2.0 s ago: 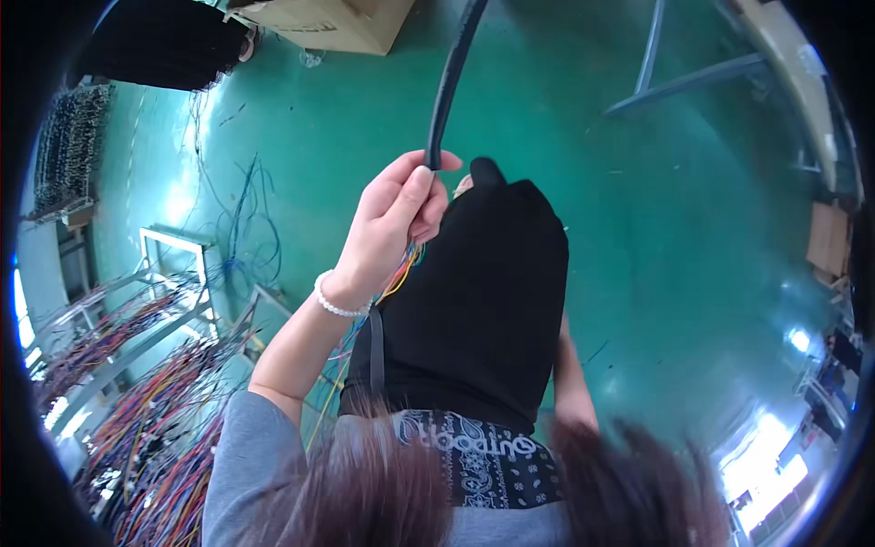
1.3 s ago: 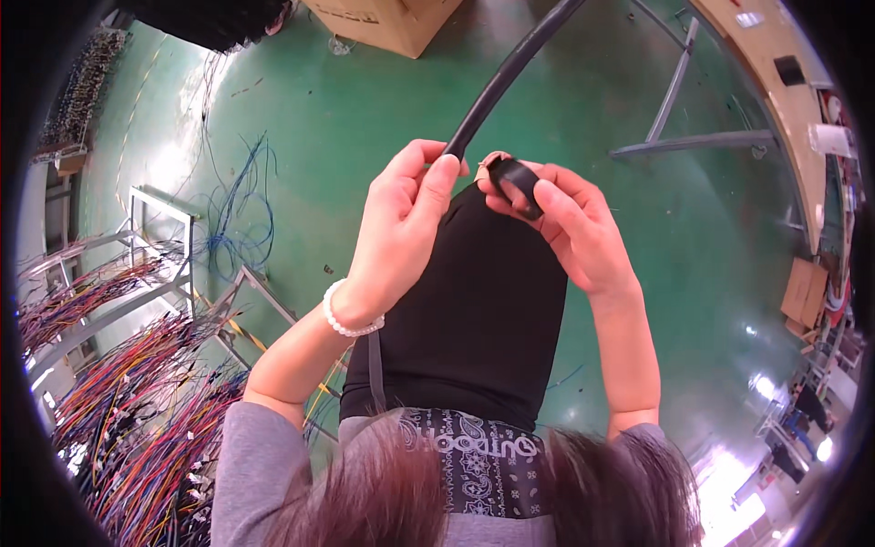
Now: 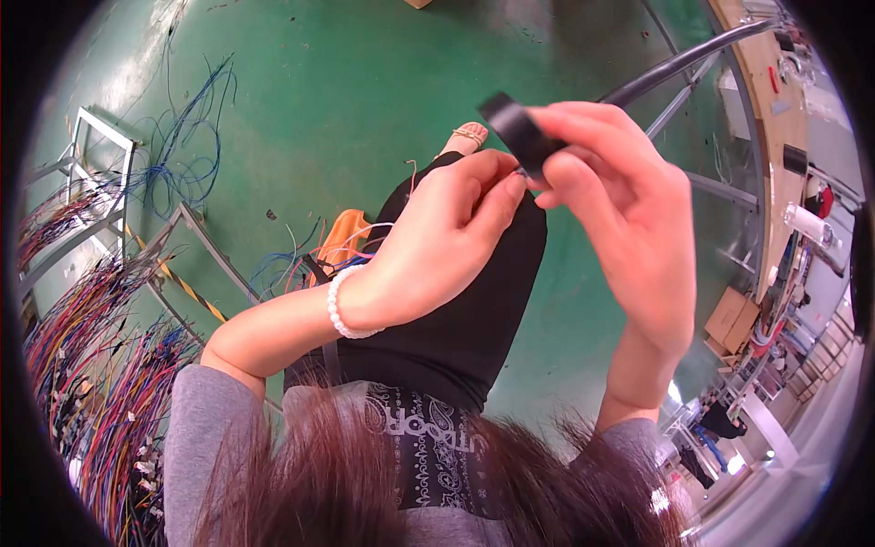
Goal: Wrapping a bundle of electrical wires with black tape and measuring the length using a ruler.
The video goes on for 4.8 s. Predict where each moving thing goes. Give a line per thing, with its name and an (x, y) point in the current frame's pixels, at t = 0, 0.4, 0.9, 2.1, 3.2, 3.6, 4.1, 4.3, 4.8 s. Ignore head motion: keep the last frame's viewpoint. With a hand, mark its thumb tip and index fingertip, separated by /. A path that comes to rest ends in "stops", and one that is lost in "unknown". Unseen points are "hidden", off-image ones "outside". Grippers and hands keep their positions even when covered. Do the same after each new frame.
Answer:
black-sleeved bundle of colored wires: (618, 98) (561, 145) (544, 164) (582, 220) (555, 233) (555, 231) (564, 234) stops
roll of black tape: (517, 133) (502, 121) (546, 235) (547, 176) (590, 187) stops
left hand: (517, 186)/(515, 191) (522, 149)/(529, 211) (502, 201)/(509, 215) (562, 198)/(545, 262) (535, 242)/(536, 228) (522, 254)/(533, 220) (525, 264)/(528, 244) (531, 267)/(527, 247) (537, 249)/(524, 246)
right hand: (562, 152)/(536, 134) (564, 145)/(533, 107) (566, 281)/(560, 230) (651, 153)/(645, 162) (559, 267)/(540, 252) (553, 249)/(530, 232) (551, 245)/(536, 237) (553, 248)/(552, 241) (551, 255)/(537, 237)

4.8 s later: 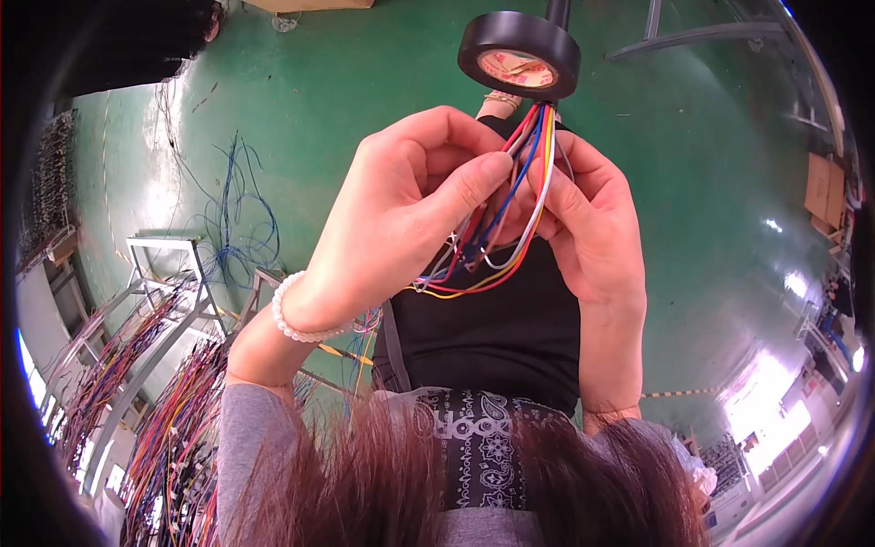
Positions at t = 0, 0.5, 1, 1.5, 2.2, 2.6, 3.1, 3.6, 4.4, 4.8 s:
black-sleeved bundle of colored wires: (540, 124) (545, 128) (562, 139) (559, 129) (559, 126) (557, 123) (552, 122) (539, 120) (505, 110) (589, 136)
left hand: (506, 160)/(501, 165) (517, 177)/(510, 172) (520, 176)/(515, 168) (545, 198)/(528, 178) (526, 187)/(521, 162) (520, 192)/(511, 162) (510, 198)/(497, 173) (500, 190)/(491, 184) (435, 200)/(443, 241) (323, 319)/(325, 326)
right hand: (542, 161)/(523, 149) (545, 156)/(525, 144) (545, 162)/(549, 153) (531, 172)/(545, 154) (549, 178)/(538, 175) (568, 175)/(541, 173) (558, 163)/(539, 165) (535, 156)/(507, 141) (467, 310)/(463, 325) (792, 212)/(786, 199)

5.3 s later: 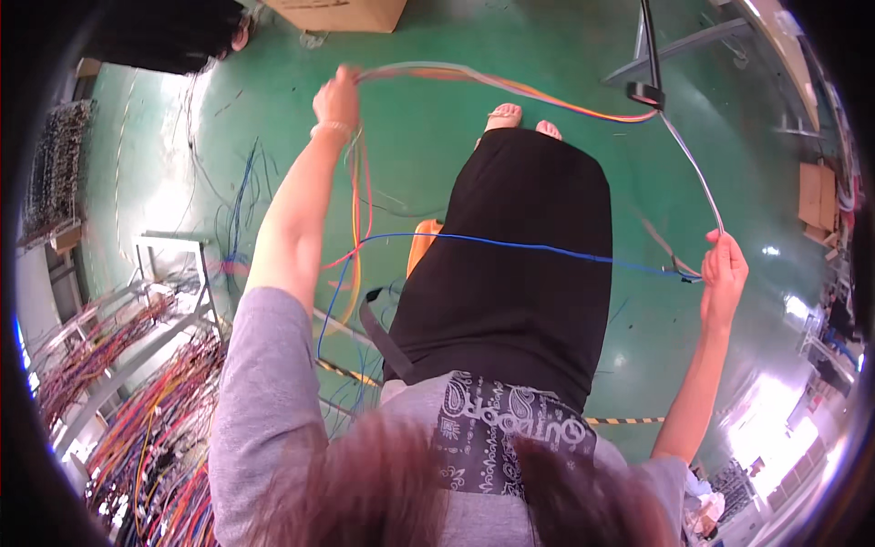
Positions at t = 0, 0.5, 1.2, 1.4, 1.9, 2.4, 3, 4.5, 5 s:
black-sleeved bundle of colored wires: (655, 115) (563, 104) (565, 67) (549, 62) outside (531, 29) (538, 36) (558, 37) (561, 51)
roll of black tape: (645, 94) (645, 94) (645, 94) (645, 94) (539, 55) (501, 78) (495, 69) (497, 102) (563, 122)
left hand: (348, 86)/(348, 78) (384, 183)/(381, 164) (562, 84)/(575, 112) (542, 70)/(563, 99) (542, 83)/(553, 112) (497, 34)/(516, 107) (528, 57)/(520, 113) (546, 98)/(543, 133) (542, 100)/(544, 136)
right hand: (727, 234)/(710, 234) (632, 271)/(605, 283) (533, 283)/(517, 280) (540, 258)/(529, 243) (534, 20)/(557, 2) (544, 31)/(495, 40) (597, 29)/(574, 36) (528, 49)/(531, 36) (662, 79)/(593, 67)

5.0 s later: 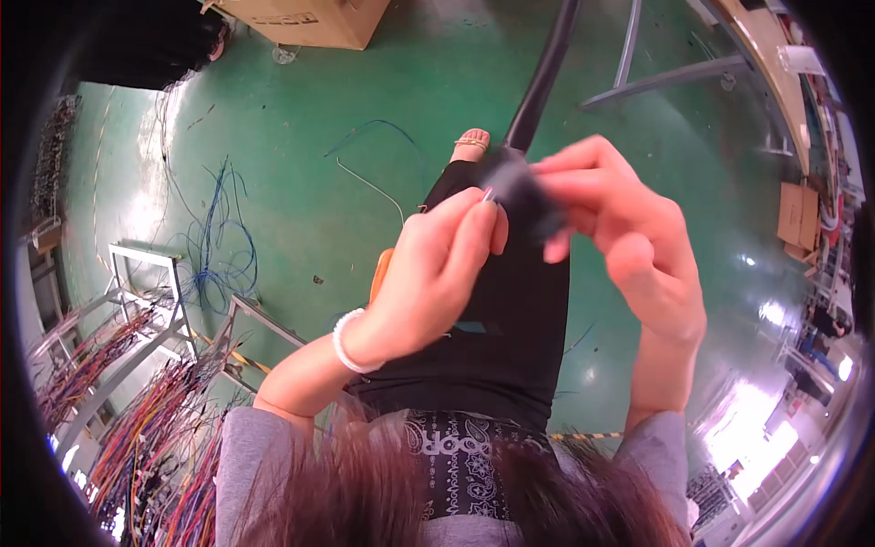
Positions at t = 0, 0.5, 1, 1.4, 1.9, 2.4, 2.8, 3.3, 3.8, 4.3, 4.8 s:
black-sleeved bundle of colored wires: (518, 141) (509, 139) (524, 150) (527, 161) (520, 166) (526, 159) (544, 153) (521, 165) (509, 165) (521, 171) (534, 176)
roll of black tape: (522, 196) (439, 170) (495, 215) (473, 177) (518, 207) (475, 186) (486, 191) (508, 254) (488, 219) (457, 211) (457, 225)
left hand: (486, 207)/(487, 242) (480, 206)/(482, 251) (490, 235)/(483, 234) (494, 246)/(494, 269) (480, 244)/(472, 265) (492, 255)/(492, 243) (505, 244)/(500, 278) (490, 249)/(482, 250) (478, 241)/(477, 269) (469, 279)/(467, 304) (487, 296)/(479, 295)
right hand: (613, 243)/(543, 188) (462, 122)/(437, 141) (528, 239)/(530, 197) (472, 190)/(543, 172) (560, 211)/(501, 180) (448, 193)/(524, 174) (553, 179)/(492, 175) (540, 295)/(531, 255) (522, 239)/(470, 206) (485, 204)/(468, 187) (472, 221)/(475, 196)

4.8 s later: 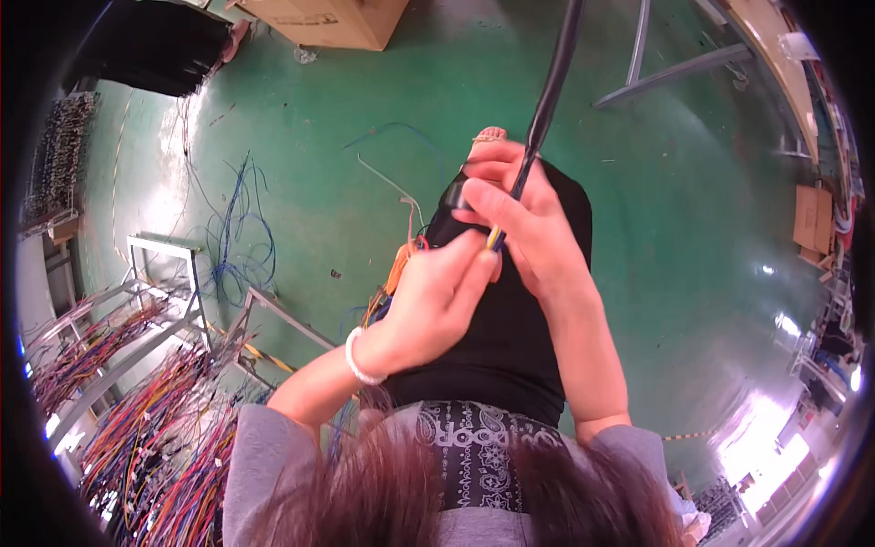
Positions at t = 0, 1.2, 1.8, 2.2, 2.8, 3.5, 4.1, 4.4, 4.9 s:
black-sleeved bundle of colored wires: (533, 144) (520, 148) (523, 155) (529, 156) (519, 169) (515, 175) (522, 188) (510, 191) (519, 192)
roll of black tape: (462, 198) (489, 268) (474, 254) (447, 234) (435, 257) (412, 279) (414, 310) (420, 377) (400, 335)
left hand: (491, 264)/(483, 264) (468, 263)/(465, 259) (458, 281)/(462, 279) (477, 297)/(471, 302) (466, 294)/(455, 294) (459, 310)/(456, 326) (454, 340)/(448, 354) (457, 341)/(443, 342) (459, 343)/(462, 333)
right hand: (474, 188)/(478, 167) (514, 288)/(502, 258) (509, 248)/(479, 243) (475, 186)/(492, 175) (457, 247)/(496, 189) (455, 256)/(444, 217) (468, 266)/(441, 258) (464, 380)/(465, 346) (435, 318)/(425, 257)

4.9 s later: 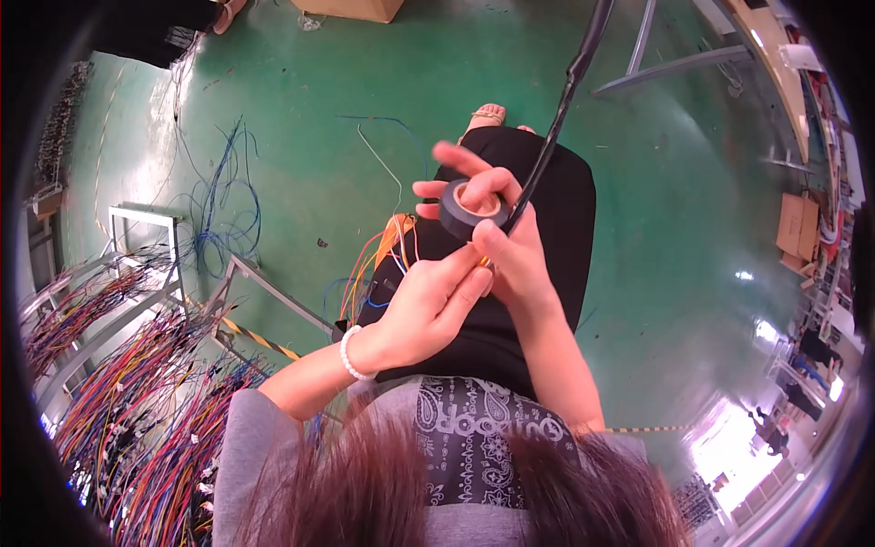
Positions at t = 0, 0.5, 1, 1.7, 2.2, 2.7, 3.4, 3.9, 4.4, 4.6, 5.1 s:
black-sleeved bundle of colored wires: (558, 124) (543, 107) (512, 111) (493, 64) (492, 65) (534, 79) (542, 67) (535, 86) (535, 86) (535, 76) (558, 49)
roll of black tape: (473, 209) (434, 238) (470, 196) (457, 202) (447, 207) stops
steel ruler: hidden hidden hidden hidden outside (542, 290) (506, 280) (502, 291) (498, 282) (501, 272) (501, 280)
left hand: (490, 275)/(489, 268) (469, 271)/(469, 251) (447, 229)/(452, 252) (432, 196)/(436, 236) (417, 192)/(438, 223) (472, 191)/(485, 223) (469, 211)/(484, 248) (470, 219)/(491, 249) (468, 222)/(484, 256) (467, 225)/(487, 252) (472, 225)/(487, 260)
right hand: (483, 227)/(463, 176) (468, 306)/(480, 249) (458, 213)/(449, 206) outside (684, 32)/(681, 20) (502, 295)/(518, 249) (470, 308)/(490, 264) stops

